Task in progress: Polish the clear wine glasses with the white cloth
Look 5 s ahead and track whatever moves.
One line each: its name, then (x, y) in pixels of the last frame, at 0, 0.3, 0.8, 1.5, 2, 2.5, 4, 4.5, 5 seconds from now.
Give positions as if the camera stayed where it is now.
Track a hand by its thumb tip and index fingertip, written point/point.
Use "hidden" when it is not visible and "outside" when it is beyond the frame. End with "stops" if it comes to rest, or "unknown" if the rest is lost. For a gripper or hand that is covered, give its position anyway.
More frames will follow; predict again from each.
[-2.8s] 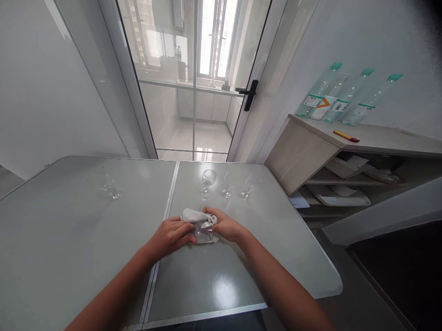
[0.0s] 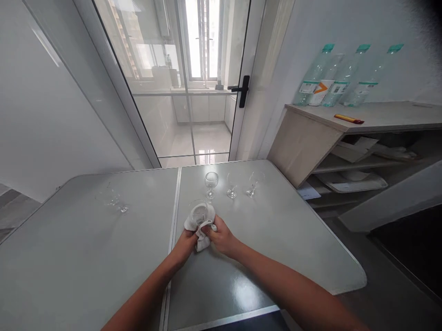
white cloth: (201, 223) (209, 220) (208, 250) (203, 233) (206, 230) (212, 216) (241, 221) (205, 235) (213, 227)
clear wine glass: (200, 217) (199, 216) (193, 223) (189, 221) (190, 232) (192, 227) (254, 197) (250, 202) (250, 202)
clear wine glass: (118, 200) (118, 200) (118, 200) (118, 200) (118, 200) (118, 200) (118, 200) (119, 204) (164, 206)
left hand: (205, 227)/(208, 224) (198, 224)/(193, 206) (189, 229)/(196, 212) (186, 227)/(188, 210) (199, 244)/(188, 218) (200, 236)/(189, 214) (113, 223)/(90, 221) (131, 206)/(119, 204) (169, 214)/(170, 208)
right hand: (201, 226)/(200, 222) (205, 217)/(206, 224) (206, 243)/(204, 242) (202, 222)/(204, 230) (201, 228)/(200, 223) (209, 222)/(208, 215) (248, 225)/(245, 221) (212, 239)/(210, 241) (218, 209)/(217, 219)

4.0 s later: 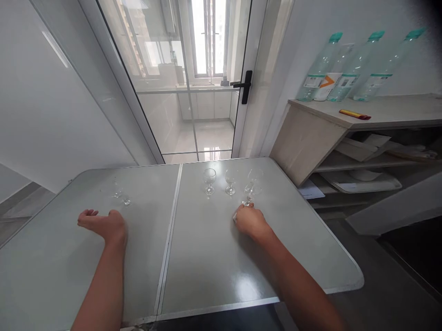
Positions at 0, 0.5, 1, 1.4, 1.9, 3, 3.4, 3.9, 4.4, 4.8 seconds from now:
white cloth: (237, 217) (200, 228) (207, 221) (197, 214) (197, 233) (198, 222) (193, 232) (213, 197) (204, 204) (195, 214)
clear wine glass: (122, 193) (120, 197) (157, 200) (184, 213) (184, 230) (190, 226) (179, 243) (190, 227) (192, 220) (192, 227)
left hand: (117, 214)/(95, 211) (133, 199)/(122, 197) (166, 208)/(168, 202) (189, 226)/(187, 213) (196, 239)/(192, 230) (193, 229)/(190, 231) (194, 233)/(187, 241) (190, 225)/(194, 232) (194, 227)/(189, 233) (198, 236)/(193, 235)
right hand: (244, 221)/(242, 216) (207, 232)/(205, 234) (212, 204)/(211, 214) (202, 217)/(196, 209) (209, 234)/(184, 229) (203, 216)/(196, 209) (201, 224)/(196, 222) (219, 208)/(217, 199) (210, 213)/(214, 208) (203, 223)/(203, 215)

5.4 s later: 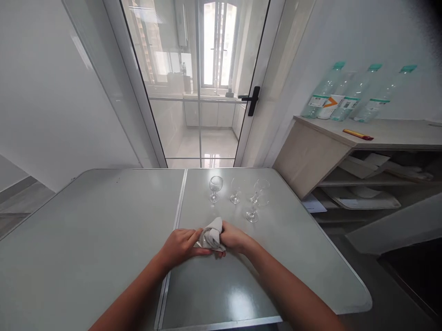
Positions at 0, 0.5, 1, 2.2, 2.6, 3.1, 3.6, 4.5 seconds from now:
white cloth: (213, 235) (217, 226) (211, 237) (222, 215) (223, 209) (205, 228) (202, 231) (217, 235)
clear wine glass: (206, 240) (209, 231) (204, 238) (206, 223) (197, 217) (197, 215) (197, 221) (196, 218)
left hand: (209, 252)/(206, 232) (205, 237)/(198, 236) (208, 244)/(193, 242) (200, 225)/(189, 235) (192, 215)/(202, 218) (197, 220)/(194, 206) (200, 225)/(202, 209) (192, 226)/(195, 208)
right hand: (214, 243)/(210, 244) (211, 233)/(206, 235) (204, 239)/(202, 237) (222, 214)/(216, 210) (218, 213)/(217, 206) (205, 226)/(199, 217) (201, 231)/(200, 219) (208, 223)/(205, 231)

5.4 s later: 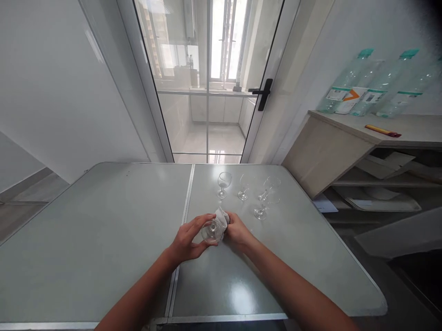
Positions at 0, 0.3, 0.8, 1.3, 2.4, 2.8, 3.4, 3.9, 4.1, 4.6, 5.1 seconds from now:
white cloth: (219, 223) (222, 220) (223, 220) (212, 233) (233, 218) (210, 263) (213, 250) stops
clear wine glass: (211, 230) (209, 228) (206, 223) (201, 212) (239, 199) (239, 200) (239, 200) (239, 200) (242, 199) (222, 195) (138, 204)
clear wine glass: (224, 183) (224, 183) (224, 183) (224, 183) (224, 183) (224, 183) (224, 183) (224, 183) (227, 188) (207, 183) (121, 194)
clear wine glass: (243, 188) (243, 188) (243, 188) (243, 188) (243, 188) (243, 188) (243, 188) (243, 188) (244, 188) (225, 187) (148, 195)
left hand: (214, 245)/(214, 221) (212, 240)/(210, 216) (212, 234)/(205, 211) (210, 219)/(199, 198) (206, 211)/(203, 220) (206, 204)/(206, 206) (242, 192)/(245, 178) (241, 190)/(247, 188) (237, 189)/(243, 189) (212, 184)/(218, 185) (130, 196)/(136, 194)
right hand: (216, 230)/(215, 227) (217, 224)/(219, 219) (223, 223)/(221, 223) (221, 243)/(203, 227) (243, 226)/(238, 221) (217, 264)/(208, 265) (220, 251)/(206, 256) (220, 251)/(206, 255) (219, 251)/(205, 253) (221, 250)/(206, 253) (219, 252)/(208, 256)

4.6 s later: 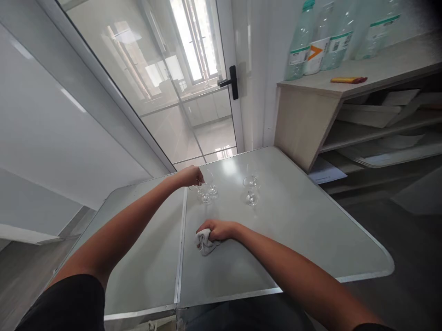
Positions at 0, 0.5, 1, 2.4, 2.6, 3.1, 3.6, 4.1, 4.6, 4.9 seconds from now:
white cloth: (205, 241) (206, 243) (205, 242) (204, 241) (204, 241) (205, 243) (205, 243) (201, 224) (202, 214) (184, 217)
clear wine glass: (251, 191) (251, 191) (251, 191) (252, 192) (250, 192) (196, 204) (148, 225) (142, 227) stops
clear wine glass: (204, 193) (137, 217) (131, 222) stops
clear wine glass: (193, 186) (126, 213) (121, 217) stops
clear wine glass: (210, 185) (146, 208) (138, 209) stops
clear wine glass: (251, 176) (251, 176) (251, 176) (253, 181) (250, 181) (202, 194) (155, 214) (157, 209) stops
left hand: (197, 185)/(204, 184) (132, 213)/(138, 210) (126, 214)/(132, 208) (249, 184)/(250, 183) (250, 183)/(246, 183) (193, 195)/(193, 195) (147, 220)/(149, 218) (132, 207)/(137, 199) (199, 215)/(202, 221) (167, 201)/(173, 201)
right hand: (213, 242)/(199, 247) (211, 243)/(201, 249) (211, 243)/(201, 249) (212, 242)/(198, 245) (212, 241)/(199, 246) (211, 242)/(200, 247) (211, 243)/(199, 247) (204, 225)/(200, 219) (214, 200)/(212, 202) (209, 229)/(210, 224)

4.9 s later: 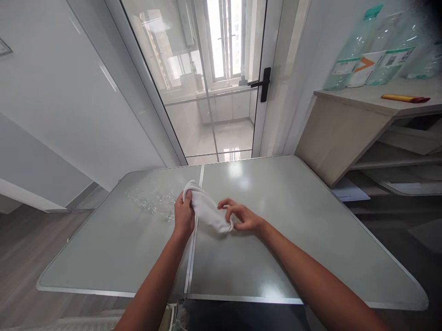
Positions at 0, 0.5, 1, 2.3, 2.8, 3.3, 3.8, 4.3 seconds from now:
white cloth: (207, 209) (224, 220) (237, 199) (224, 213) (224, 219) (227, 217) stops
clear wine glass: (166, 212) (166, 212) (159, 212) (213, 228) (214, 232) (218, 229) (221, 220) (222, 219)
left hand: (192, 190)/(195, 192) (208, 206)/(201, 200) (172, 213)/(160, 211) (216, 225)/(212, 228) (219, 222)/(213, 232) (223, 224)/(215, 229) (224, 221)/(221, 212) (225, 221)/(219, 215)
right hand: (233, 226)/(232, 220) (230, 208)/(225, 206) (241, 193)/(241, 190) (226, 222)/(220, 198) (228, 223)/(219, 203) (233, 208)/(222, 195) (234, 199)/(222, 195) (232, 202)/(222, 197)

